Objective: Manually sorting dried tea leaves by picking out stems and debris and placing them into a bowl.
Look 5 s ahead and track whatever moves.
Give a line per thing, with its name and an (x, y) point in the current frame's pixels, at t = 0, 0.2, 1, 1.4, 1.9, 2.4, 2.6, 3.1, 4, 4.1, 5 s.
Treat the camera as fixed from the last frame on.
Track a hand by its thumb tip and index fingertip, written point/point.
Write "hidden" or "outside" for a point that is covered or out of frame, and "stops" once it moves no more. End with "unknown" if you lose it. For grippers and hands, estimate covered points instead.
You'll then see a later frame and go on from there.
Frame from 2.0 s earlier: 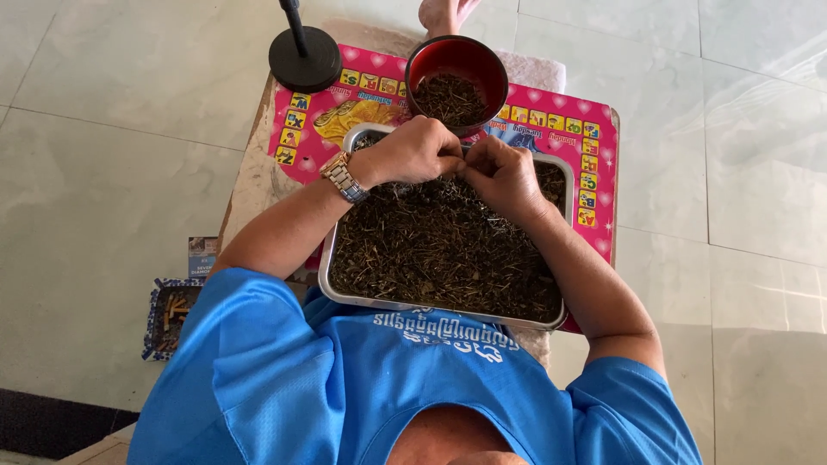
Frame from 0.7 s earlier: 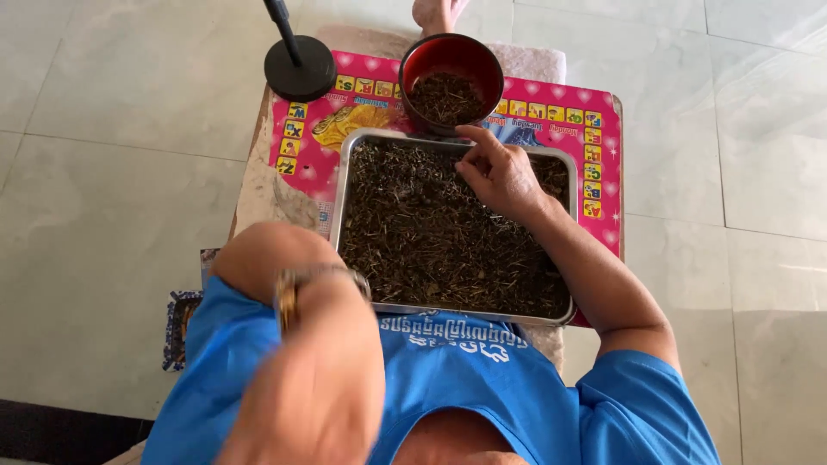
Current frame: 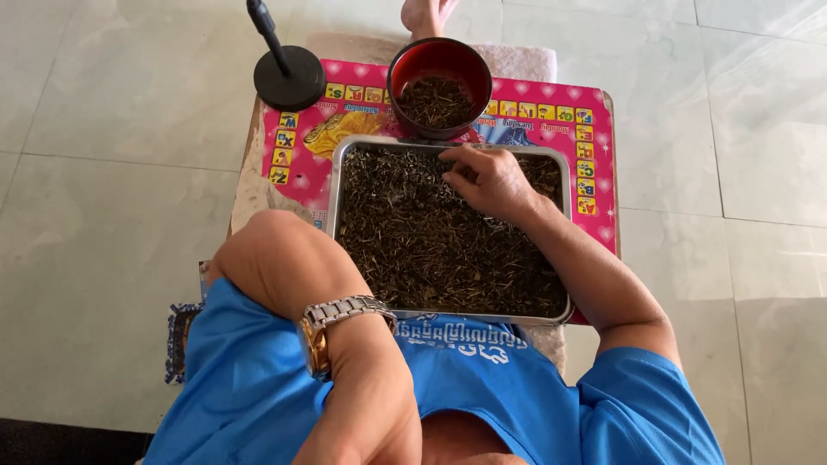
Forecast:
left hand: (389, 348)/(397, 342) (447, 384)/(458, 393) outside (486, 274)/(497, 264) (430, 202)/(417, 194) (429, 200)/(415, 196) (427, 191)/(421, 190) (434, 180)/(428, 174) (442, 183)/(430, 174) stops
right hand: (450, 176)/(443, 157) (446, 174)/(443, 160) (453, 185)/(446, 179) (449, 184)/(448, 176) (454, 200)/(459, 193) (452, 190)/(456, 185) (452, 186)/(453, 180) (453, 177)/(438, 154) stops

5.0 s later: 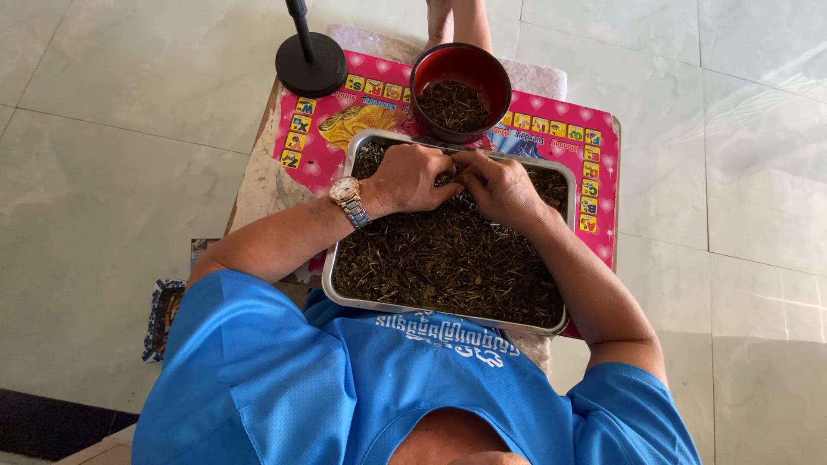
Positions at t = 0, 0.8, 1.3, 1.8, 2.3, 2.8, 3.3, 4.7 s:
small pinch of dried tea stems: (455, 177) (460, 172) (459, 172) (478, 85) hidden hidden hidden hidden
left hand: (459, 186)/(448, 175) (455, 180)/(454, 174) (452, 180)/(449, 176) (474, 70)/(466, 81) (433, 203)/(418, 193) (436, 201)/(427, 201) (435, 209)/(426, 204) (461, 181)/(459, 182)
right hand: (469, 179)/(454, 157) (470, 179)/(456, 142) (468, 181)/(453, 143) (475, 168)/(481, 149) (455, 210)/(459, 202) (461, 205)/(463, 197) (462, 214)/(460, 206) (466, 183)/(465, 175)

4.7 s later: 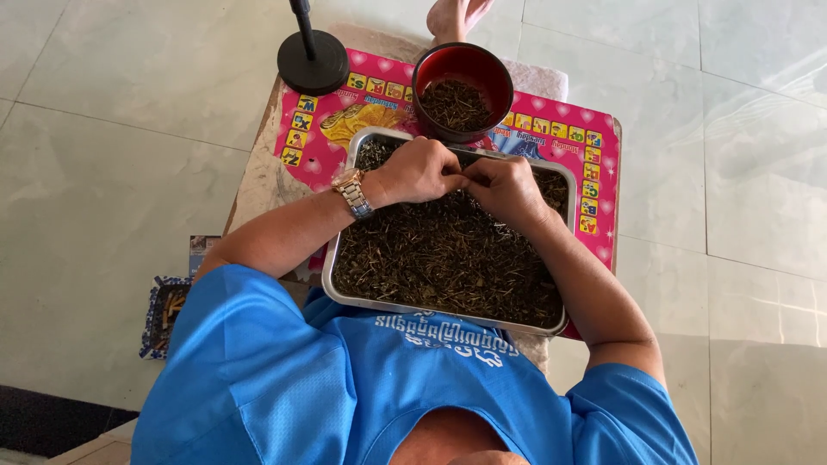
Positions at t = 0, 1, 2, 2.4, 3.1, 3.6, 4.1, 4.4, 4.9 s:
left hand: (461, 181)/(459, 183) (451, 133)/(444, 145) (435, 124)/(424, 126) (411, 136)/(400, 135) (431, 159)/(416, 159) (442, 205)/(436, 200) (442, 201)/(439, 194) (442, 197)/(439, 190) (450, 198)/(440, 191)
right hand: (466, 183)/(465, 176) (462, 183)/(464, 177) (472, 119)/(474, 86) (501, 160)/(509, 147) (479, 174)/(485, 162) (467, 206)/(466, 197) (465, 211)/(464, 203) (467, 211)/(468, 204) (467, 204)/(470, 194)

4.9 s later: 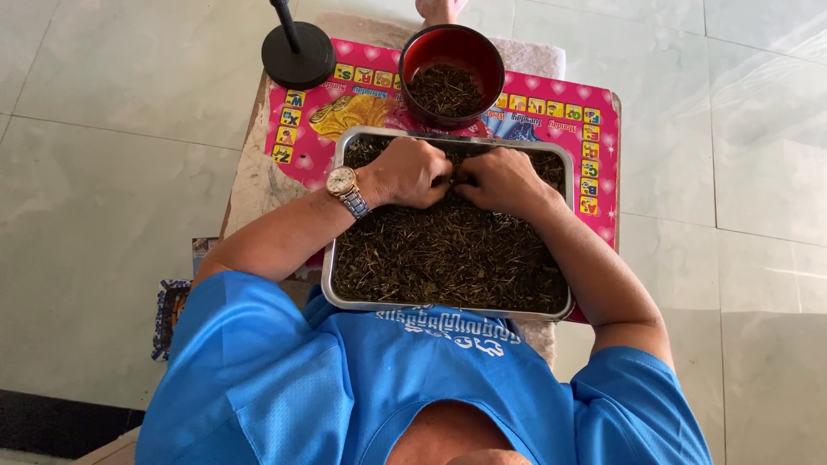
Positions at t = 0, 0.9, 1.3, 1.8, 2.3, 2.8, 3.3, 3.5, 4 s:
small pinch of dried tea stems: hidden hidden (453, 162) (459, 160) (459, 156) (441, 108) hidden hidden hidden
left hand: (446, 185)/(436, 178) (443, 183)/(434, 175) (444, 173)/(437, 168) (454, 168)/(457, 163) (456, 166)/(452, 158) (439, 110)/(443, 111) (440, 169)/(435, 164) (431, 183)/(425, 175) (431, 172)/(429, 173)
right hand: (465, 190)/(467, 180) (464, 180)/(468, 170) (465, 170)/(461, 162) (465, 169)/(459, 163) (464, 163)/(460, 148) (465, 153)/(465, 142) (460, 186)/(464, 177) (463, 186)/(466, 175) (459, 191)/(457, 173)

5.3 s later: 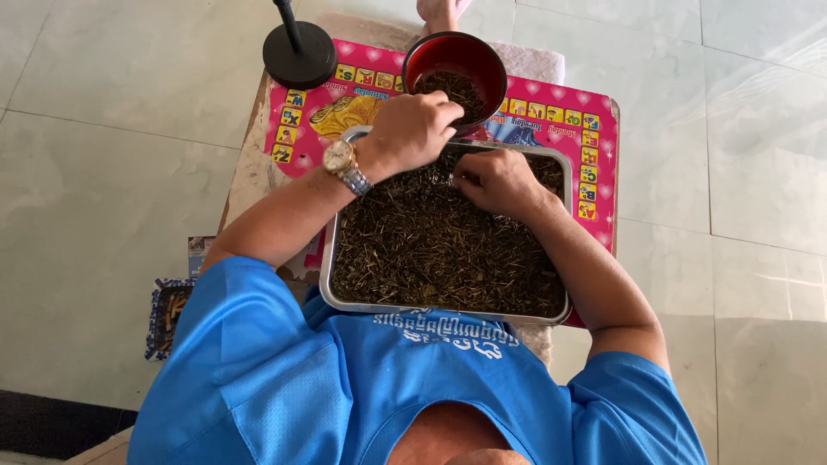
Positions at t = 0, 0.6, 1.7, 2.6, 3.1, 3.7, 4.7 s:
left hand: (450, 124)/(448, 125) (436, 199)/(424, 190) (448, 128)/(440, 145) (429, 185)/(424, 185) (433, 179)/(428, 180) (441, 184)/(433, 182) (439, 191)/(429, 188)
right hand: (459, 187)/(464, 177) (468, 196)/(469, 186) (465, 171)/(467, 154) (471, 191)/(471, 181) stops

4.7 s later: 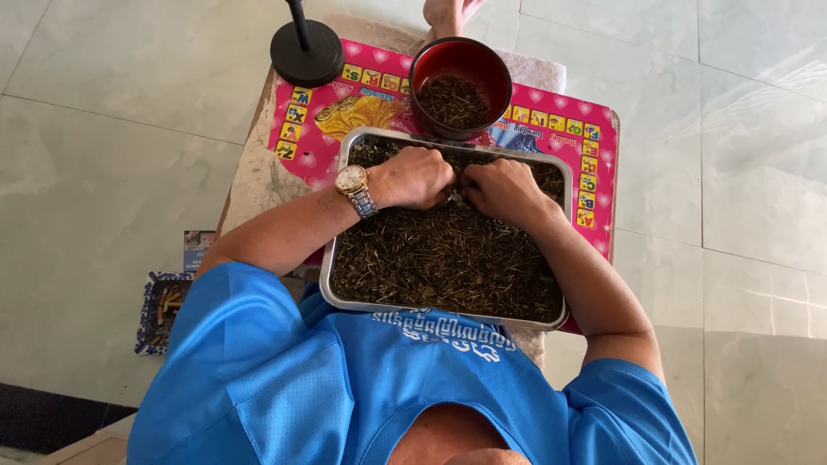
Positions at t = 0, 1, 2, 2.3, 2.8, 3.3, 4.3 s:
left hand: (439, 193)/(430, 191) (461, 141)/(458, 148) (452, 188)/(443, 185) (447, 187)/(431, 186) (443, 190)/(428, 189) (439, 185)/(425, 183) (465, 179)/(448, 173)
right hand: (473, 193)/(473, 186) (464, 182)/(464, 174) (463, 169)/(460, 161) (462, 169)/(459, 159) (463, 168)/(462, 158) stops

